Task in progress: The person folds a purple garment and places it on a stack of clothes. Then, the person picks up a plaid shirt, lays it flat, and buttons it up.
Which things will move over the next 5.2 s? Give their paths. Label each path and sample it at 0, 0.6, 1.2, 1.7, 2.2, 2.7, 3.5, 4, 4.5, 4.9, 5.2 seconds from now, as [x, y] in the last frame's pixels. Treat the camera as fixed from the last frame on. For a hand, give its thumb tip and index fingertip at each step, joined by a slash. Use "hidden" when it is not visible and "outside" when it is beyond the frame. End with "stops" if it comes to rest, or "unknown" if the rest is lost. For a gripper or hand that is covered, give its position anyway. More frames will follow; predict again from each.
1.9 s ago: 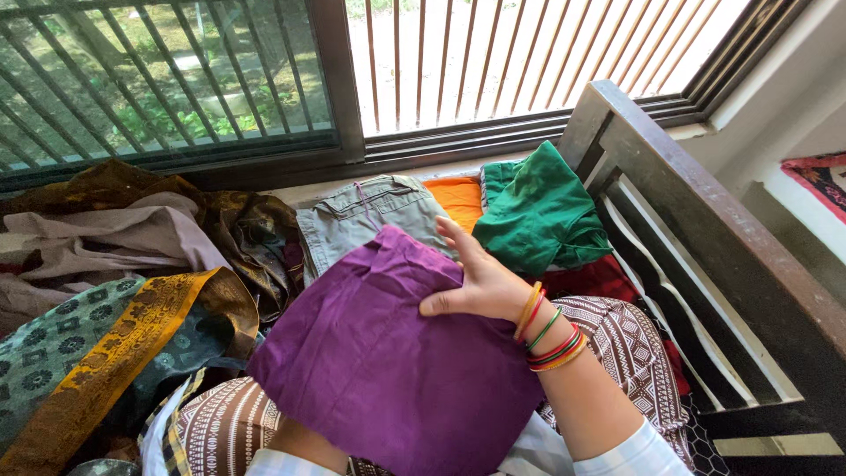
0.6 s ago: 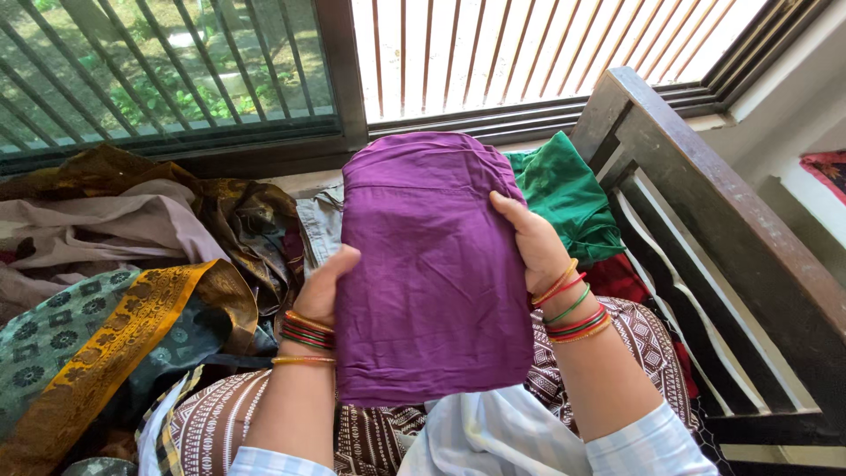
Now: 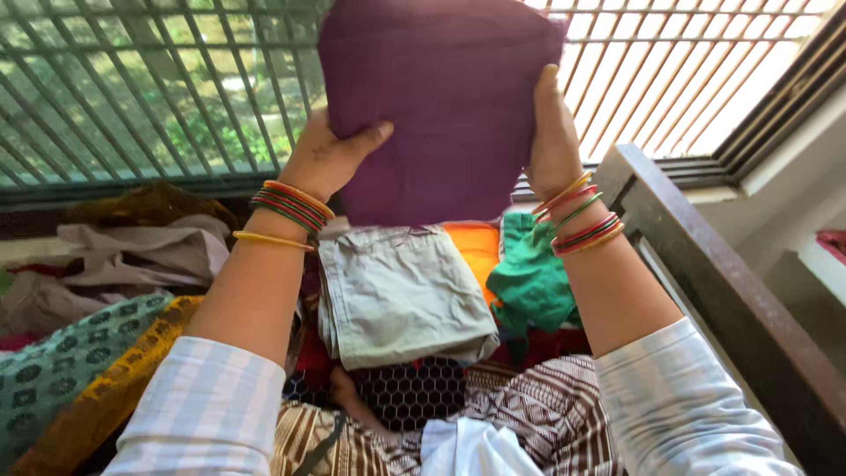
purple garment: [436, 106] [418, 296] [412, 275] [411, 287] [409, 290] [406, 297] [406, 303] [419, 304] [502, 248] [497, 253] [497, 257]
plain bright green garment: [531, 275] [531, 275] [531, 275] [531, 275] [531, 275] [531, 275] [531, 275] [531, 275] [531, 275] [531, 275] [559, 258]
left hand: [387, 137]/[383, 125] [383, 354]/[395, 289] [358, 260]/[360, 278] [358, 261]/[377, 281] [389, 262]/[375, 237] [391, 290]/[384, 263] [384, 286]/[373, 267] [365, 268]/[366, 255] [478, 298]/[478, 263] [527, 251]/[515, 225] [503, 252]/[487, 239]
right hand: [536, 100]/[513, 82] [462, 331]/[450, 309] [453, 233]/[460, 235] [368, 284]/[387, 248] [381, 288]/[393, 256] [394, 287]/[399, 258] [411, 293]/[433, 262] [442, 290]/[457, 294] [541, 256]/[544, 271] [529, 260]/[535, 272] [568, 231]/[601, 209]

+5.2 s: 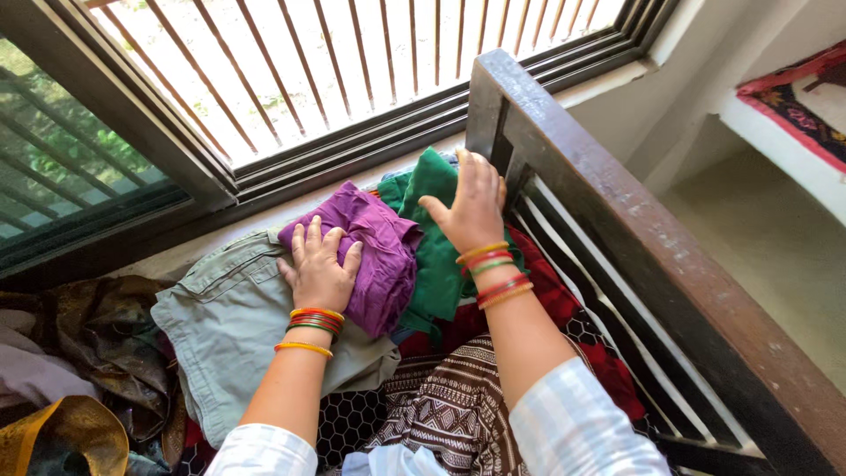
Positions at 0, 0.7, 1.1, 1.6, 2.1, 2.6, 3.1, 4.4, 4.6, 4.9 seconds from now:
purple garment: [357, 254] [361, 258] [344, 244] [304, 246] [321, 258] [347, 233] [355, 256] [355, 263] stops
plain bright green garment: [434, 231] [450, 227] [455, 229] [445, 233] [443, 238] [458, 236] stops
left hand: [360, 247]/[341, 233] [353, 256]/[333, 243] [420, 299]/[398, 223] [304, 270]/[299, 246] [323, 301]/[303, 261] [384, 285]/[382, 250] [417, 314]/[391, 270] [349, 414]/[344, 370] [278, 445]/[254, 412] outside
right hand: [426, 201]/[459, 160] [444, 172]/[470, 141] [410, 226]/[429, 192] [418, 212]/[429, 191] [391, 235]/[449, 182] [408, 215]/[428, 183] [315, 279]/[300, 237] [294, 306]/[317, 244] [311, 323]/[329, 260] [292, 359]/[306, 318]

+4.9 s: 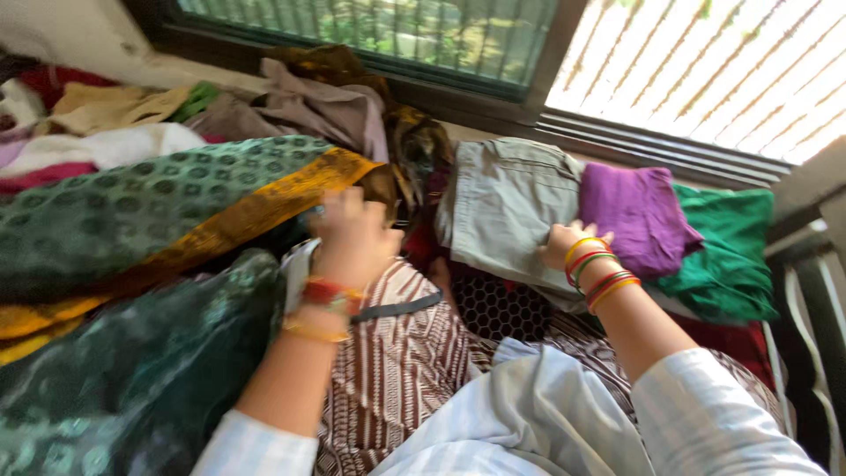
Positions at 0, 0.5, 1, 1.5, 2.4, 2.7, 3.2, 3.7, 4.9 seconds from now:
dark green patterned sari with gold border: [145, 271] [29, 377] outside [150, 382] [254, 227] stops
blue and red plaid shirt: hidden hidden outside outside outside hidden [518, 243] [637, 275] [705, 237]
left hand: [397, 236]/[378, 213] outside [236, 257]/[240, 261] [64, 434]/[82, 414] outside/[14, 161] [355, 178]/[284, 105] [500, 254]/[488, 227] [477, 174]/[491, 175] [390, 63]/[403, 65]
right hand: [536, 248]/[558, 232] [313, 221]/[305, 218] [140, 283]/[82, 262] [283, 290]/[291, 273] [171, 288]/[166, 213] [364, 170]/[330, 139] [574, 214]/[571, 197] [687, 220]/[659, 237] outside

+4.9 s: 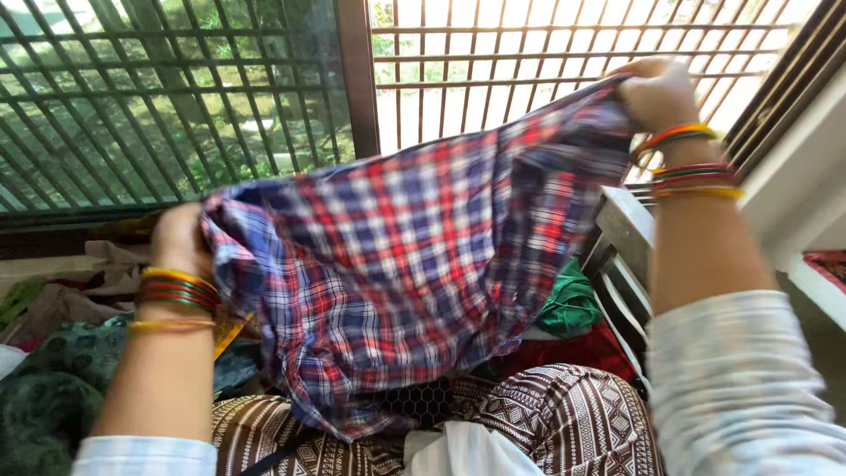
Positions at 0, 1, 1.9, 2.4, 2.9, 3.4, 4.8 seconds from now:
blue and red plaid shirt: [410, 264] [381, 297] [419, 324] outside [502, 404] [501, 370] [479, 391]
left hand: [206, 198]/[220, 196] [385, 311]/[382, 304] [296, 221]/[277, 214] [236, 157]/[255, 195] [435, 347]/[418, 327] [411, 346]/[409, 336] [324, 318]/[329, 313]
right hand: [616, 88]/[611, 80] [494, 331]/[521, 327] [567, 128]/[548, 126] [675, 49]/[687, 16] [537, 253]/[555, 250] [542, 266]/[536, 239] [468, 294]/[474, 256]

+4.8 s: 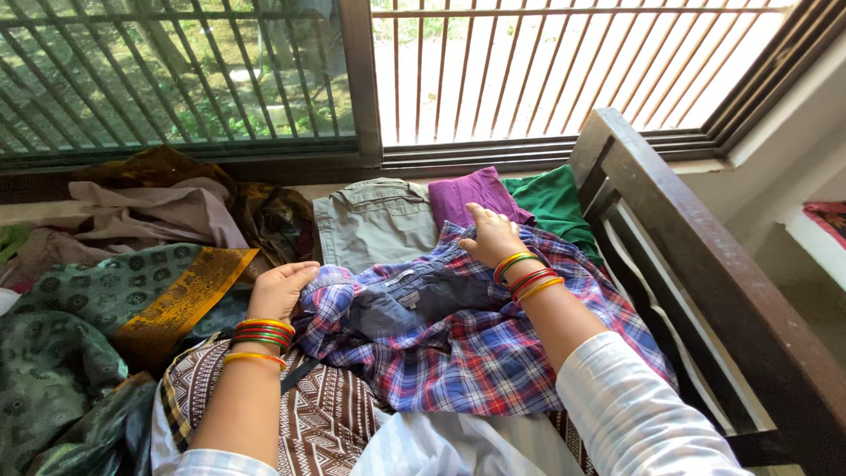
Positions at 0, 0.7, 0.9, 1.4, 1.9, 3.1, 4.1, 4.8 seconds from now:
blue and red plaid shirt: [476, 331] [454, 323] [461, 323] [459, 294] [393, 217] [415, 234] [420, 251] [419, 251]
left hand: [314, 268]/[320, 264] [296, 265]/[301, 247] [297, 275]/[311, 251] [255, 154]/[262, 146] outside [350, 80]/[328, 55] [379, 306]/[358, 299] [359, 278]/[308, 264]
right hand: [462, 245]/[468, 205] [507, 211]/[496, 197] [519, 210]/[506, 194] [556, 115]/[557, 102] outside [473, 75]/[474, 70] [410, 283]/[415, 285] [497, 223]/[491, 218]

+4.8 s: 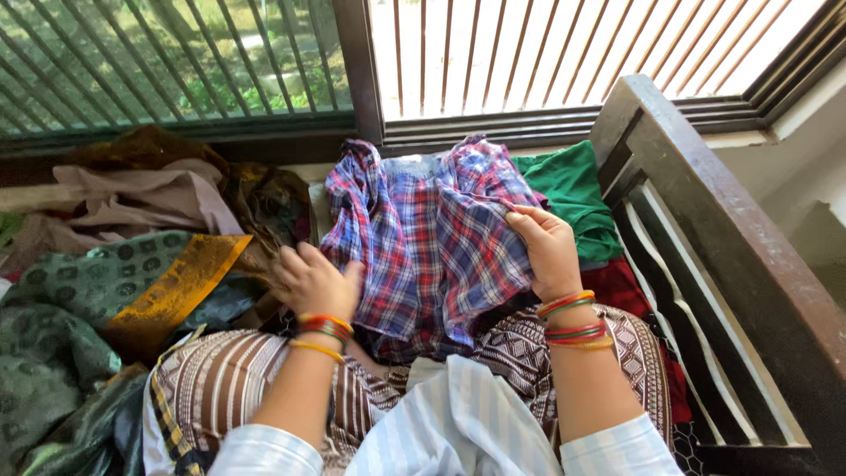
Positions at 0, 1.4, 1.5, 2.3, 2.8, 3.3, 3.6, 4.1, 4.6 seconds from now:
blue and red plaid shirt: [426, 245] [410, 243] [411, 244] [411, 246] [416, 244] [412, 242] stops
left hand: [361, 270]/[307, 254] [340, 270]/[319, 273] [342, 276]/[318, 274] [332, 276]/[319, 280] [409, 269]/[397, 275] [386, 263]/[379, 275] [398, 291]/[390, 295] [406, 282]/[396, 285] [416, 271]/[418, 280]
right hand: [513, 215]/[507, 209] [454, 264]/[452, 261] [448, 274]/[449, 265] [450, 251]/[449, 266] [458, 251]/[461, 252] [452, 267]/[450, 271] [425, 284]/[428, 291] [423, 280]/[427, 288] [427, 273]/[426, 279]

